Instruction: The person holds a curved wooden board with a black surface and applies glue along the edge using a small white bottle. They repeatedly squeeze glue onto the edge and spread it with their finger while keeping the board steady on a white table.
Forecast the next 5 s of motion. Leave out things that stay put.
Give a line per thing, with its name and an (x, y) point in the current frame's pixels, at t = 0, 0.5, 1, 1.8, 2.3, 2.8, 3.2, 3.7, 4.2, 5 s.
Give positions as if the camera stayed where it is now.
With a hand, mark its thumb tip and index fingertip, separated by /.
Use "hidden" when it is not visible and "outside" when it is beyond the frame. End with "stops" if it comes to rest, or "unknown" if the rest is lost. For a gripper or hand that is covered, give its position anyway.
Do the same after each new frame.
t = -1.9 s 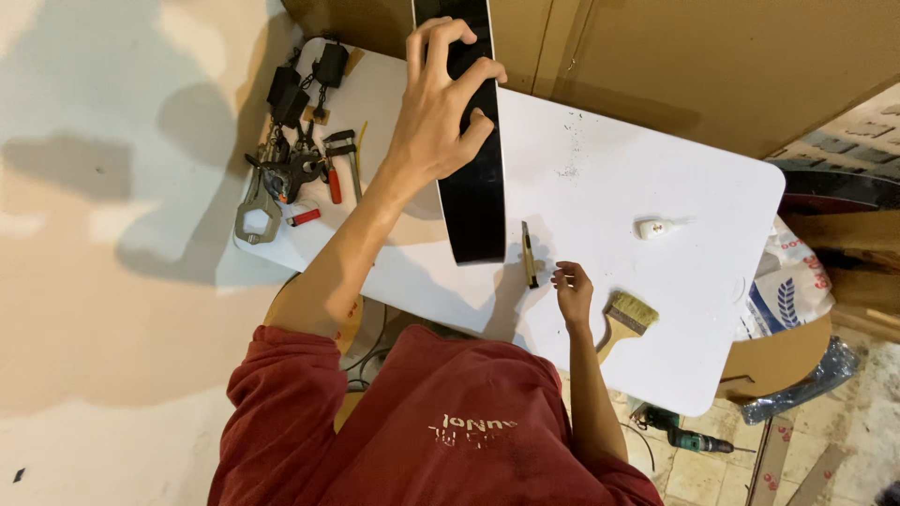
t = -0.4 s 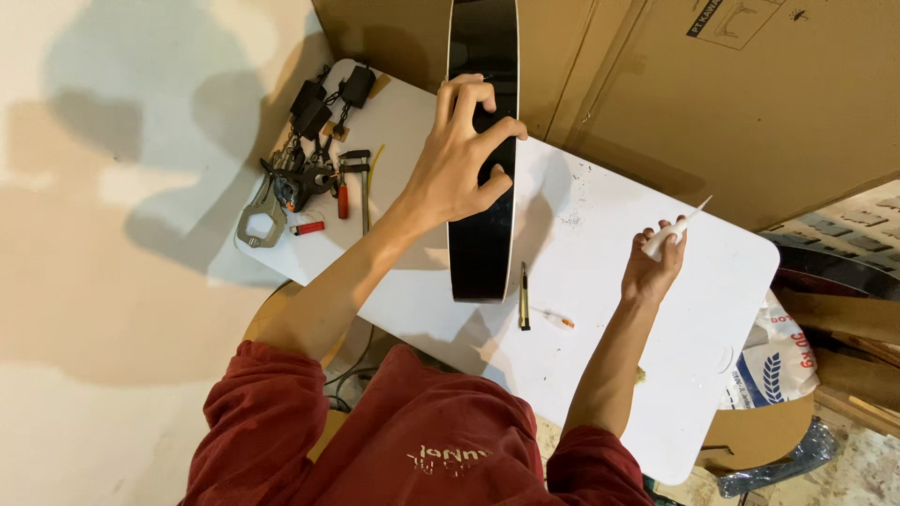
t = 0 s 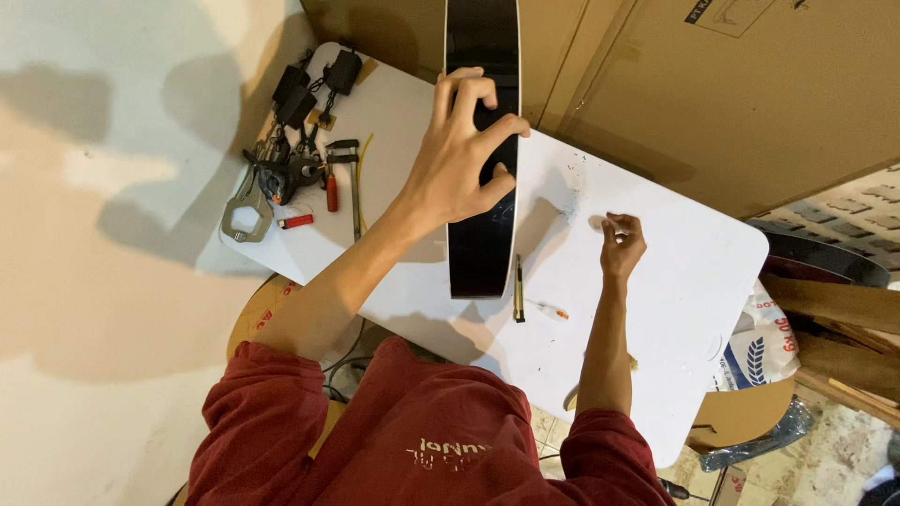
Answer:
black-sided wooden guitar body: (482, 145) (486, 169) (483, 170) (477, 172) (480, 158) (479, 152) (480, 146) stops
small white glue bottle: (616, 228) (598, 252) stops
small white glue bottle: (554, 311) (554, 311) (554, 311) (592, 239) (556, 151) (558, 147) (561, 142) (559, 141) (561, 140) (569, 134)
right hand: (607, 219)/(611, 219) (593, 266)/(626, 244) (561, 327)/(572, 312) (566, 236)/(559, 251) (515, 172)/(535, 149) (511, 160)/(536, 146) (510, 157)/(540, 142) (511, 155)/(538, 136) (521, 151)/(541, 135) (533, 155)/(545, 133)

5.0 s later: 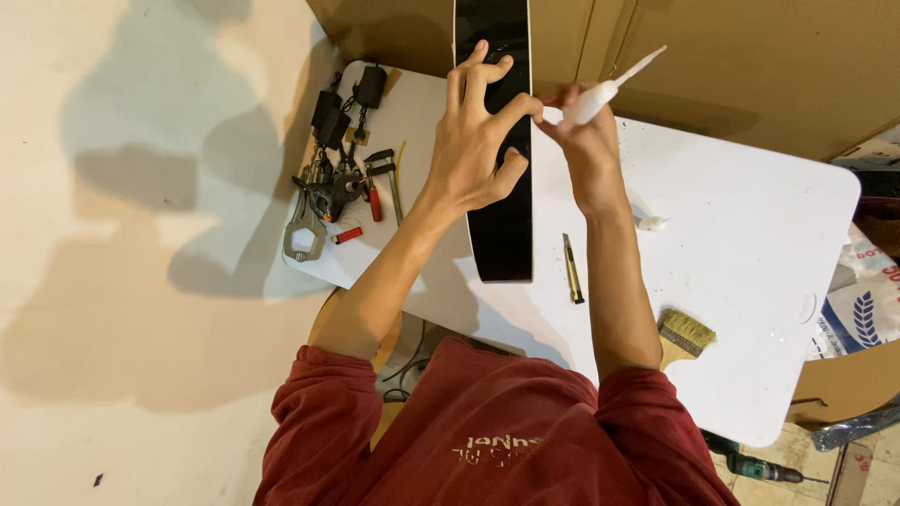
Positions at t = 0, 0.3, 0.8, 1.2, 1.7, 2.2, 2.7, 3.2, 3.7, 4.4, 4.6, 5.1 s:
black-sided wooden guitar body: (496, 132) (495, 127) (498, 104) (499, 99) (498, 96) (497, 100) stops
small white glue bottle: (593, 103) (615, 116) (636, 75) (614, 36) (560, 45) (561, 49) (563, 49) (565, 50) (578, 45) (568, 41) (566, 42) (567, 49)
left hand: (511, 156)/(535, 119) (511, 154)/(533, 121) (516, 144)/(535, 110) (518, 148)/(534, 111) (520, 156)/(535, 113) (522, 161)/(538, 112) (519, 167)/(534, 119) (519, 175)/(536, 121) (520, 171)/(535, 122) (521, 155)/(532, 72) (519, 160)/(533, 77) (520, 175)/(537, 112)
right hand: (557, 131)/(567, 107) (607, 134)/(607, 113) (640, 87)/(628, 69) (596, 57)/(598, 24) (533, 77)/(542, 28) (541, 74)/(546, 37) (537, 71)/(548, 29) (535, 73)/(549, 33) (564, 50)/(561, 28) (535, 72)/(556, 25) (532, 68)/(555, 25) (533, 72)/(556, 33)

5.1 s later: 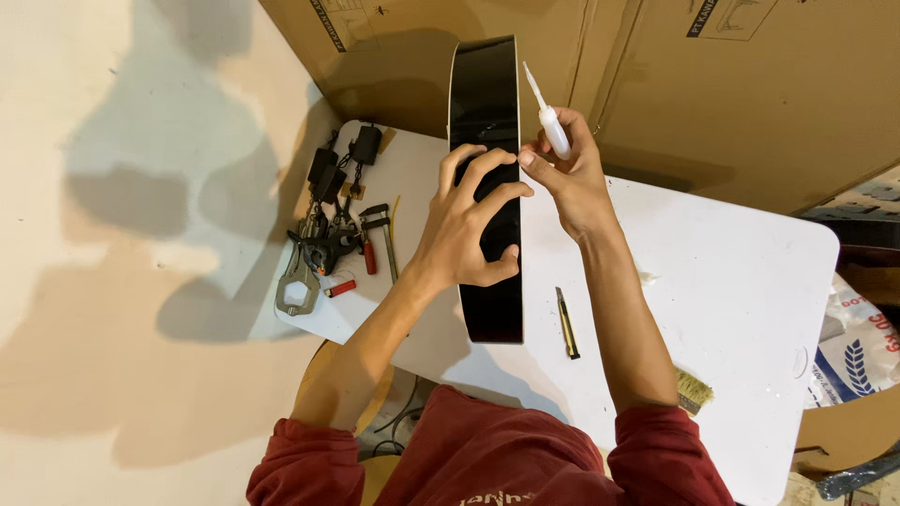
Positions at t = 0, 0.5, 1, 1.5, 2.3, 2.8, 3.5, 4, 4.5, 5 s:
black-sided wooden guitar body: (488, 188) (489, 188) (488, 183) (498, 174) (497, 164) (500, 165) (490, 168) (490, 176) stops
small white glue bottle: (554, 132) (546, 123) (564, 174) (571, 156) (565, 159) (558, 162) (548, 166) (546, 168) (561, 163) (547, 98)
left hand: (514, 254)/(528, 196) (518, 249)/(526, 198) (501, 207)/(518, 150) (508, 212)/(530, 174) (501, 218)/(519, 179) (481, 212)/(474, 187) (478, 220)/(498, 180) (481, 222)/(511, 175) (486, 222)/(521, 178) (488, 225)/(524, 184)
right hand: (524, 153)/(544, 118) (518, 147)/(535, 110) (528, 183)/(545, 164) (525, 179)/(550, 153) (517, 185)/(546, 153) (511, 183)/(540, 159) (505, 186)/(532, 161) (504, 185)/(532, 161) (532, 174)/(546, 150) (514, 129)/(533, 91)

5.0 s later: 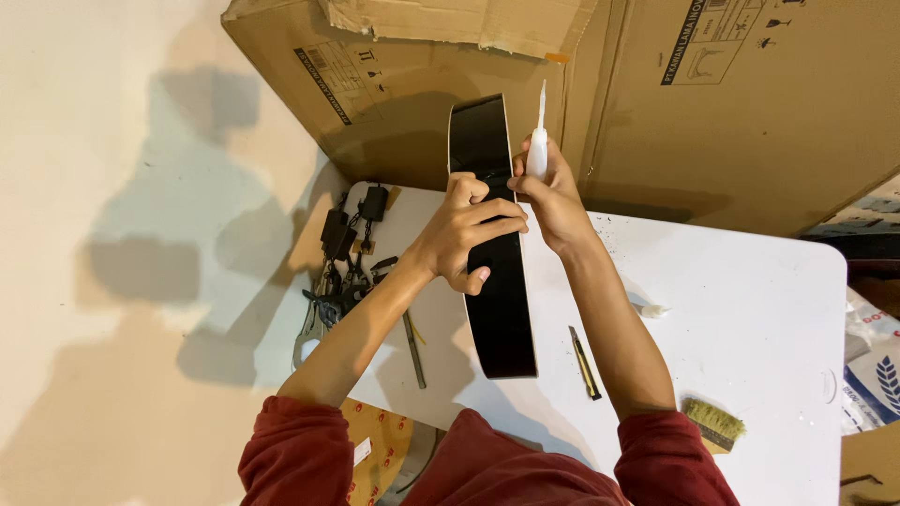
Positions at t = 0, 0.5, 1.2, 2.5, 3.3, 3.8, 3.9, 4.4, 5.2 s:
small white glue bottle: (537, 155) (554, 221) (552, 236) (610, 231) (585, 203) (563, 283) (562, 284) (566, 285) (612, 196)
left hand: (494, 276)/(524, 235) (492, 275)/(526, 236) (511, 262)/(519, 245) (511, 265)/(517, 245) (512, 267)/(521, 242) (519, 268)/(520, 243) (523, 269)/(521, 244) (531, 268)/(519, 247) (534, 267)/(520, 246)
right hand: (510, 184)/(524, 149) (518, 260)/(540, 212) (514, 261)/(536, 228) (591, 239)/(595, 217) (548, 218)/(571, 186) (512, 288)/(550, 272) (512, 287)/(551, 270) (519, 291)/(556, 270) (611, 210)/(596, 191)

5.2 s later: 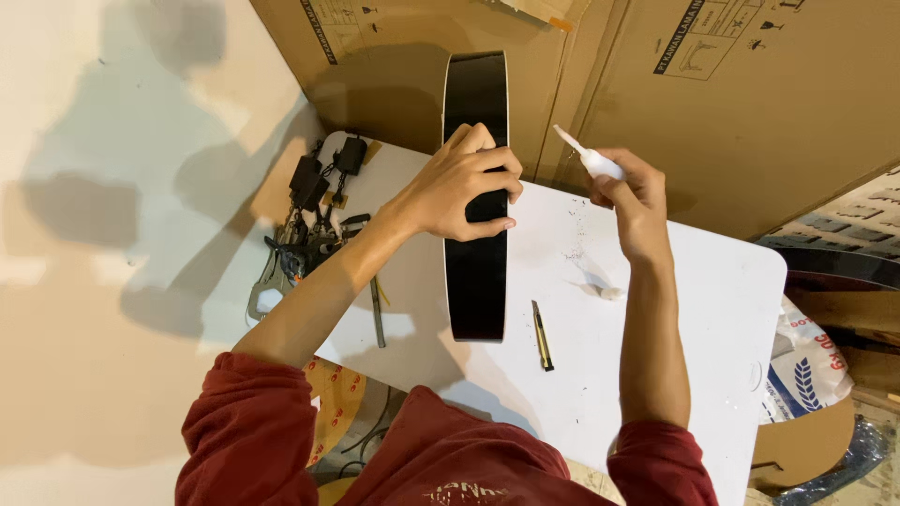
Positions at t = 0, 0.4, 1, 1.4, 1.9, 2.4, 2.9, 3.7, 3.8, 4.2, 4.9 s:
black-sided wooden guitar body: (477, 197) (480, 190) (479, 180) (481, 178) (482, 177) (487, 179) (488, 181) (489, 191) (490, 192) (485, 194) (483, 196)
small white glue bottle: (602, 166) (600, 143) (533, 121) (534, 122) (584, 113) (540, 131) (543, 119) (540, 132) (539, 128) (529, 124) (545, 193)
left hand: (518, 224)/(507, 201) (519, 223)/(508, 202) (520, 216)/(507, 196) (522, 216)/(510, 197) (520, 217)/(511, 196) (521, 224)/(518, 193) (525, 235)/(518, 128) (520, 240)/(519, 174) (519, 242)/(511, 179) (521, 253)/(507, 187) (522, 256)/(506, 185)
right hand: (599, 179)/(587, 159) (594, 152)/(580, 124) (506, 142)/(520, 114) (510, 148)/(523, 116) (577, 132)/(563, 115) (513, 146)/(526, 130) (507, 137)/(526, 113) (507, 145)/(529, 126) (506, 143)/(527, 122) (501, 142)/(519, 118) (507, 220)/(537, 187)

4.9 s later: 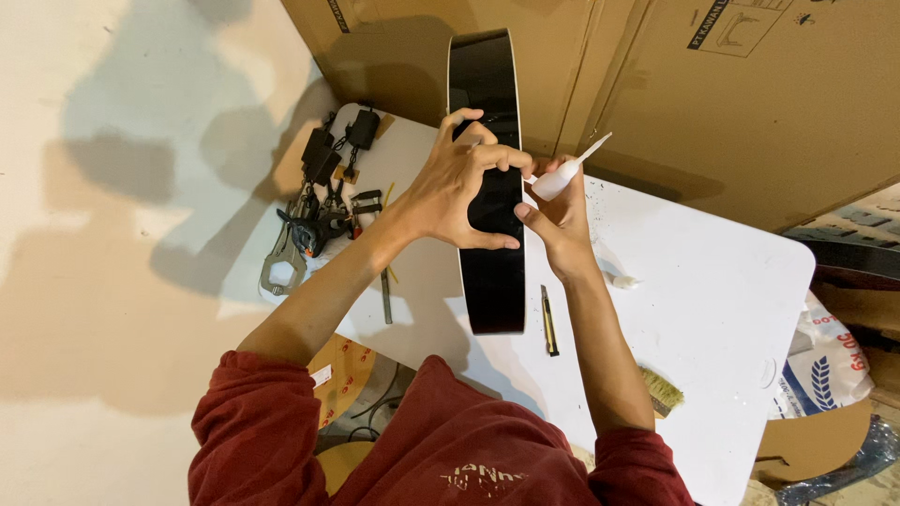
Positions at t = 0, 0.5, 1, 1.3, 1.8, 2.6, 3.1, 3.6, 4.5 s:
small white glue bottle: (557, 179) (553, 179) (553, 168) (557, 122) (546, 118) (545, 165) (560, 128) (550, 114) (573, 114)
left hand: (527, 246)/(514, 171) (519, 214)/(508, 174) (517, 214)/(509, 172) (517, 216)/(507, 175) (519, 218)/(507, 178) (518, 222)/(505, 176) (515, 219)/(501, 179) (516, 219)/(503, 177) (515, 227)/(501, 188)
right hand: (515, 206)/(549, 172) (520, 205)/(549, 172) (518, 190)/(545, 159) (527, 143)/(545, 120) (517, 142)/(535, 113) (519, 187)/(538, 158) (536, 153)/(548, 124) (529, 150)/(537, 107) (555, 135)/(560, 110)

